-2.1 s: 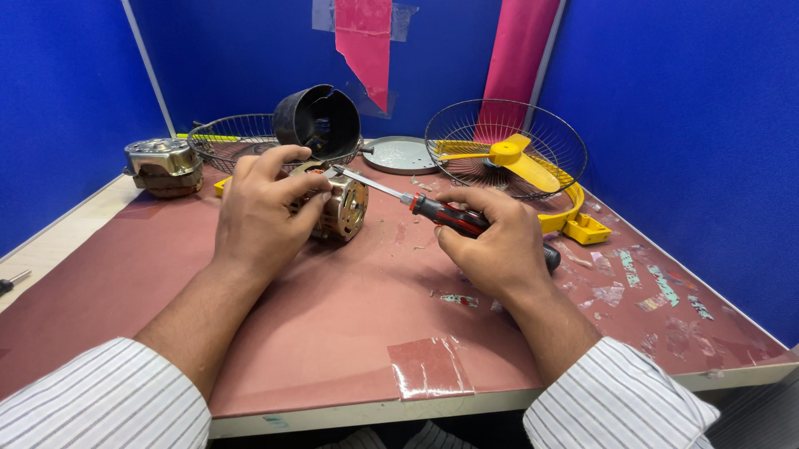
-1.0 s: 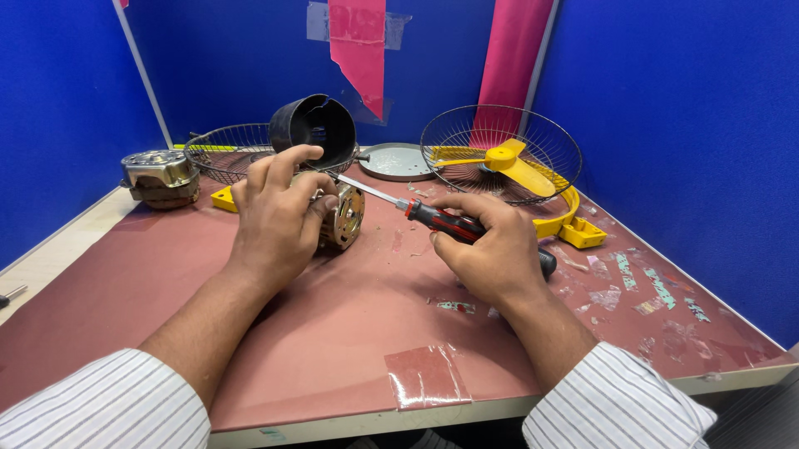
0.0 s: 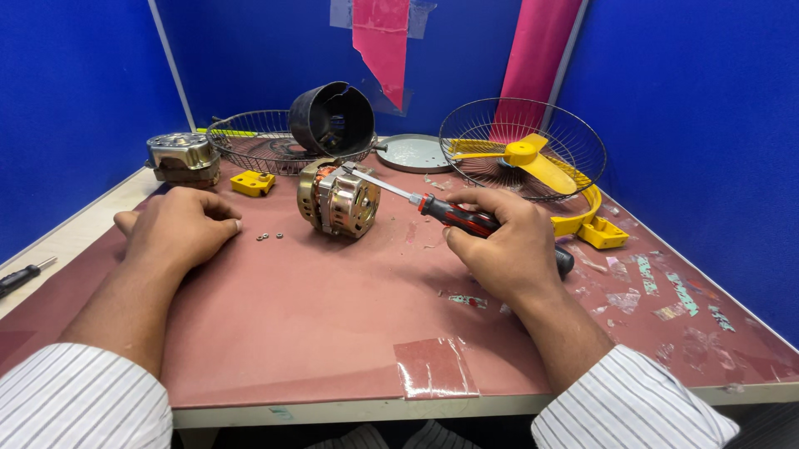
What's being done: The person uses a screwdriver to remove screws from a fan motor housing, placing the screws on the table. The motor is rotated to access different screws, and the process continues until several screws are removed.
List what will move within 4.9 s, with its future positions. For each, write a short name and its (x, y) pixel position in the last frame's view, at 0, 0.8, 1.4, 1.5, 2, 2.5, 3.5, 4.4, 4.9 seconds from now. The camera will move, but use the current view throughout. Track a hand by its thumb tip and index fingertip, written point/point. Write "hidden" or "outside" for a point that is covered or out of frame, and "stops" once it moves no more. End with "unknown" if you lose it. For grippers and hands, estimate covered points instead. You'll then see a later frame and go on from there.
red and black screwdriver: (432, 206) (432, 210) (436, 207) (436, 205) (438, 205) (449, 189) (446, 193) (465, 198) (463, 202)
brass-colored fan motor: (338, 198) (338, 198) (340, 197) (339, 197) (340, 198) (338, 199) (325, 203) (341, 215) (341, 214)
long silver screw: hidden hidden hidden hidden hidden hidden hidden (376, 295) (393, 297)
left hand: (236, 230)/(230, 220) (259, 187)/(241, 181) (368, 197)/(300, 148) (369, 207)/(307, 154) (365, 208)/(322, 166) (357, 219)/(301, 145) (347, 222)/(305, 158) (359, 266)/(314, 162) (370, 302)/(400, 291)
right hand: (452, 231)/(451, 194) (451, 236)/(456, 201) (456, 233)/(460, 199) (455, 233)/(460, 199) (456, 233)/(462, 199) (457, 215)/(465, 195) (454, 220)/(461, 199) (476, 233)/(484, 198) (475, 234)/(481, 202)

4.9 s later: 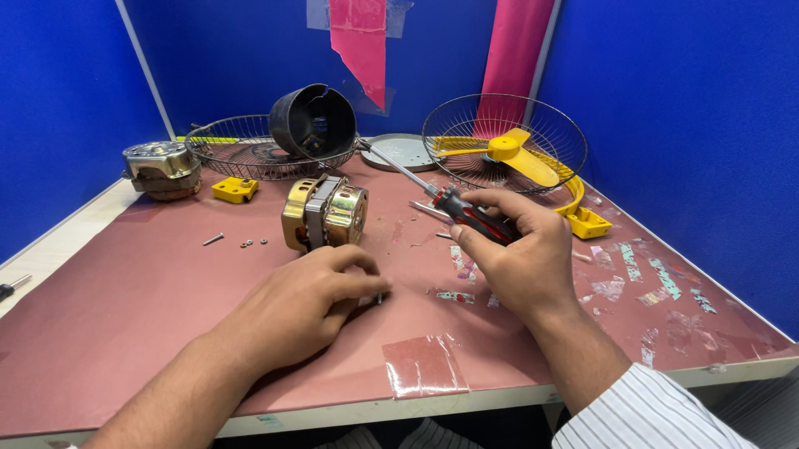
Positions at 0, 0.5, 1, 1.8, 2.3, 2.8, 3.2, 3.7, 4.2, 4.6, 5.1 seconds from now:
red and black screwdriver: (446, 198) (448, 197) (449, 201) (441, 204) (440, 208) (456, 128) (412, 138) (380, 183) (387, 181) (384, 183) (378, 161)
brass-colored fan motor: (325, 215) (325, 215) (325, 215) (325, 215) (325, 215) (325, 215) (328, 214) (326, 204) (335, 203) (329, 208) (323, 191)
long silver screw: (380, 297) hidden hidden (210, 240) stops
left hand: (357, 303)/(386, 290) (296, 245)/(302, 230) (224, 245)/(217, 238) (212, 215)/(206, 207) (215, 203)/(190, 184) (240, 138)/(235, 123) (366, 212)/(299, 156) (335, 182)/(311, 162) (352, 207)/(298, 151) (349, 238)/(315, 178) (343, 233)/(289, 170)
right hand: (459, 231)/(463, 198) (458, 228)/(466, 197) (458, 230)/(466, 200) (455, 234)/(459, 204) (452, 234)/(457, 203) (459, 165)/(485, 119) (411, 163)/(422, 139) (363, 201)/(367, 200) (367, 204)/(371, 189) (363, 208)/(368, 189) (367, 190)/(380, 157)

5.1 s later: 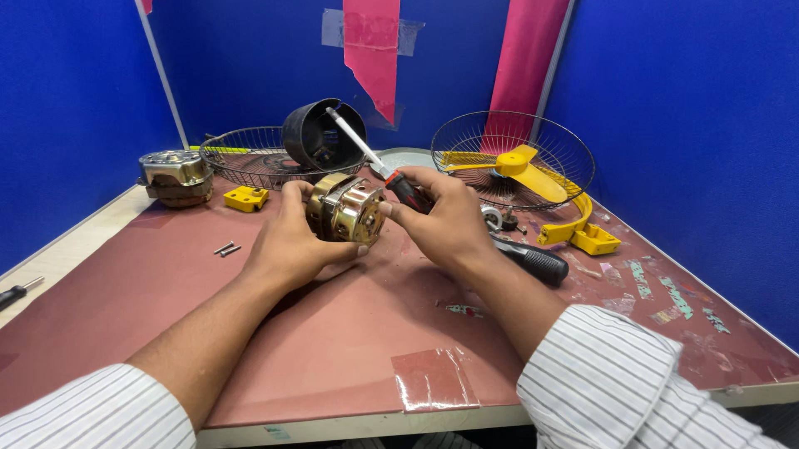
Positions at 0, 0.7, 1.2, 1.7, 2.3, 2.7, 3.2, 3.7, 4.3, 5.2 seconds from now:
red and black screwdriver: (397, 182) (432, 239) (429, 241) (428, 242) stops
left hand: (361, 250)/(311, 189) (340, 222)/(322, 201) (341, 221)/(322, 203) (339, 218)/(323, 204) (338, 215)/(324, 205) (337, 217)/(324, 207) (341, 207)/(324, 204) (342, 219)/(327, 204) stops
right hand: (387, 209)/(398, 178) (435, 259)/(432, 224) (433, 260)/(430, 227) (425, 260)/(433, 230) (439, 257)/(440, 233) (439, 261)/(439, 225) (438, 267)/(436, 237) (440, 266)/(439, 240) (438, 265)/(442, 237) (440, 260)/(444, 245)

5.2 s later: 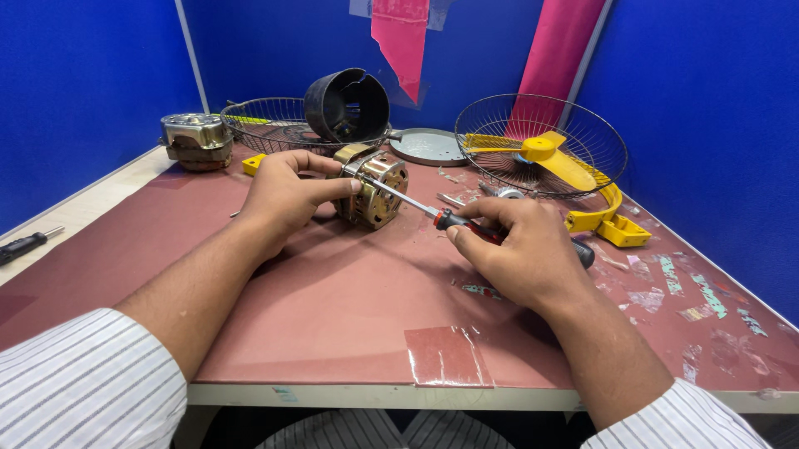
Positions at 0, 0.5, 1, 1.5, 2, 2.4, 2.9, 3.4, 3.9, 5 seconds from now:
right hand: (456, 233)/(461, 220) (460, 244)/(458, 207) (453, 236)/(461, 192) (476, 241)/(459, 204) (472, 244)/(459, 200) (467, 241)/(461, 197) (467, 240)/(466, 203) (478, 245)/(460, 199) (473, 238)/(464, 195) (456, 237)/(460, 203)

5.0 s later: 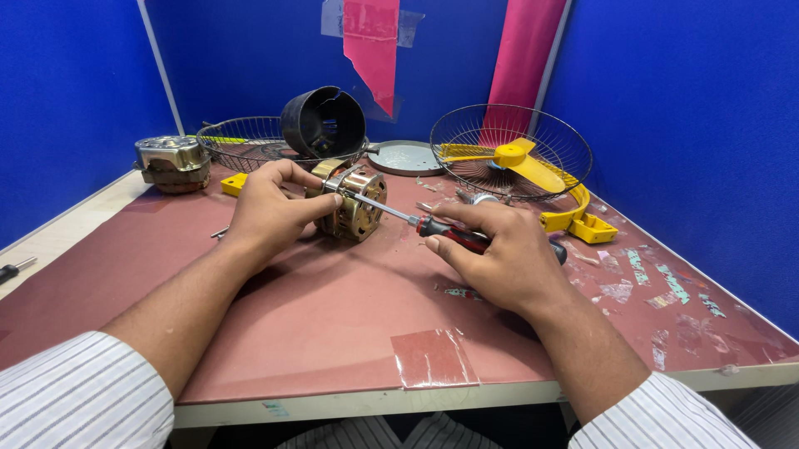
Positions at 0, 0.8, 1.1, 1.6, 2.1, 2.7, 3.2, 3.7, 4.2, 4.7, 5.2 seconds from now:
right hand: (433, 244)/(436, 212) (440, 244)/(441, 216) (444, 251)/(440, 211) (438, 238)/(442, 221) (444, 251)/(436, 215) (437, 244)/(442, 213) (427, 250)/(441, 215) (443, 247)/(440, 211) (455, 250)/(444, 219) (443, 246)/(447, 224) (435, 242)/(438, 216)

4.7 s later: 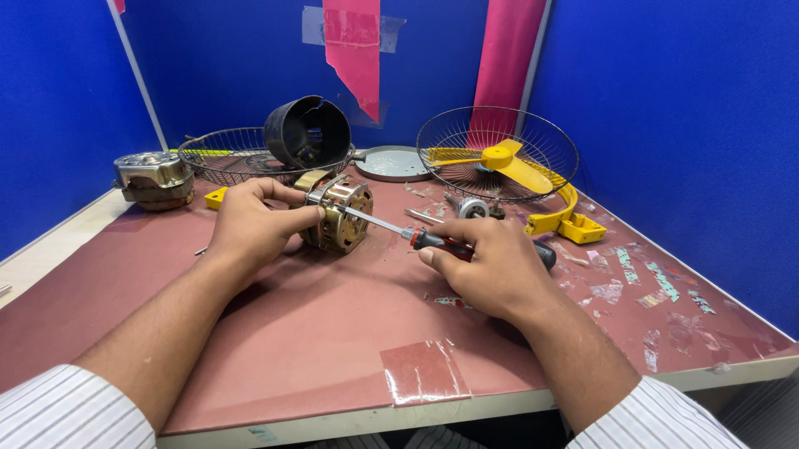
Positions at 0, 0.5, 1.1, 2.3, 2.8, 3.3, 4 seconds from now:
right hand: (429, 255)/(433, 232) (421, 251)/(423, 224) (417, 250)/(423, 223) (450, 254)/(431, 224) (435, 245)/(433, 218) (438, 260)/(427, 224) (450, 249)/(432, 217)

